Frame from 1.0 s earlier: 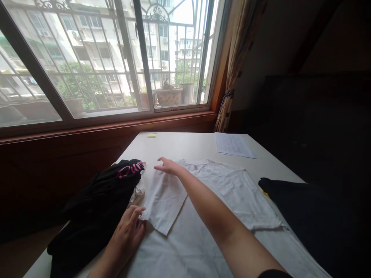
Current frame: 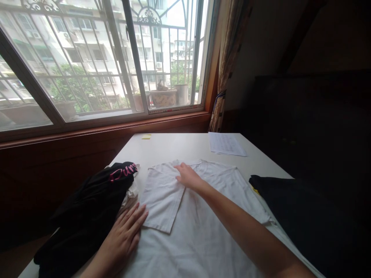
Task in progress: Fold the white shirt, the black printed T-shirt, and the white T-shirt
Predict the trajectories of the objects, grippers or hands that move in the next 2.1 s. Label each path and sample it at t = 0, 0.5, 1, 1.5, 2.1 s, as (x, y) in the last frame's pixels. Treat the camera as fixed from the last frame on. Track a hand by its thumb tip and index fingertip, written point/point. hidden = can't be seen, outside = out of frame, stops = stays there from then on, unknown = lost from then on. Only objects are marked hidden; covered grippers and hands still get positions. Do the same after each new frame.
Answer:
white T-shirt: (194, 228) (201, 213) (202, 211) (195, 231) (194, 232)
left hand: (135, 228)/(149, 213) (143, 236)/(148, 215) (143, 237)/(148, 215) (151, 213)/(155, 201) (166, 175)/(163, 168)
right hand: (176, 178)/(172, 168) (140, 183)/(143, 172) (146, 177)/(147, 168) (211, 168)/(206, 160) (211, 171)/(211, 165)

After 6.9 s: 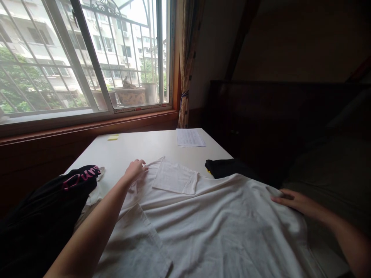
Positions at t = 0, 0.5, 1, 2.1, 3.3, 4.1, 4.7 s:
white T-shirt: (200, 224) (194, 217) (184, 212) (180, 207) (183, 207) (184, 214) (183, 222)
left hand: (148, 168)/(146, 166) (131, 166)/(130, 167) (120, 170)/(119, 168) (138, 160)/(138, 153) unknown
right hand: (272, 198)/(273, 198) (265, 169)/(268, 171) (225, 147)/(225, 149) (167, 164)/(167, 161) (166, 167)/(167, 160) (172, 171)/(172, 163) (180, 177)/(179, 168)

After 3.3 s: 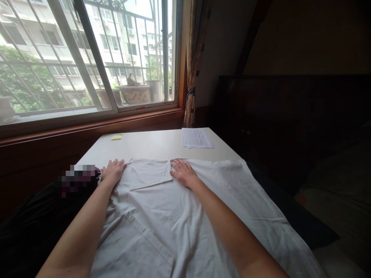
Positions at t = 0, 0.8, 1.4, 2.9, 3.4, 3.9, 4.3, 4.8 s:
white T-shirt: (188, 216) (190, 226) (189, 235) (198, 233) (194, 239) (193, 230) (188, 224) (187, 222)
right hand: (171, 171)/(171, 163) (177, 176)/(177, 166) (185, 182)/(184, 172) (277, 195)/(276, 191) (257, 175)/(256, 172) (241, 165)/(244, 163) (242, 153)/(243, 147) (240, 161)/(237, 158)

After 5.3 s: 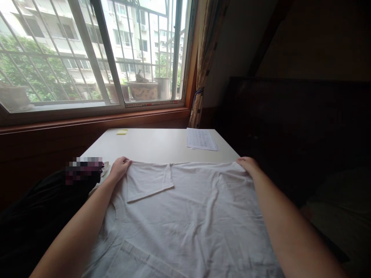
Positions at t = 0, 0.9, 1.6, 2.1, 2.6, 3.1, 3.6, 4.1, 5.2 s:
left hand: (131, 161)/(130, 162) (128, 161)/(127, 163) (164, 174)/(166, 167) (159, 171)/(161, 164) (129, 164)/(125, 158) (126, 164)/(123, 154) (126, 163)/(123, 155) (126, 162)/(125, 162) (146, 169)/(146, 161)

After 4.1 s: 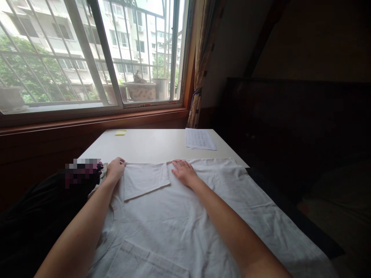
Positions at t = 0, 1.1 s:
left hand: (125, 163)/(125, 163) (147, 170)/(146, 162)
right hand: (173, 170)/(172, 162) (192, 164)/(196, 157)

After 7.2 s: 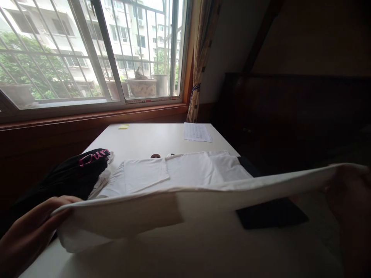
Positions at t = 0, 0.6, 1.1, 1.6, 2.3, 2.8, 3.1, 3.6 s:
white T-shirt: hidden (183, 188) (180, 184) (180, 183) (176, 183) stops

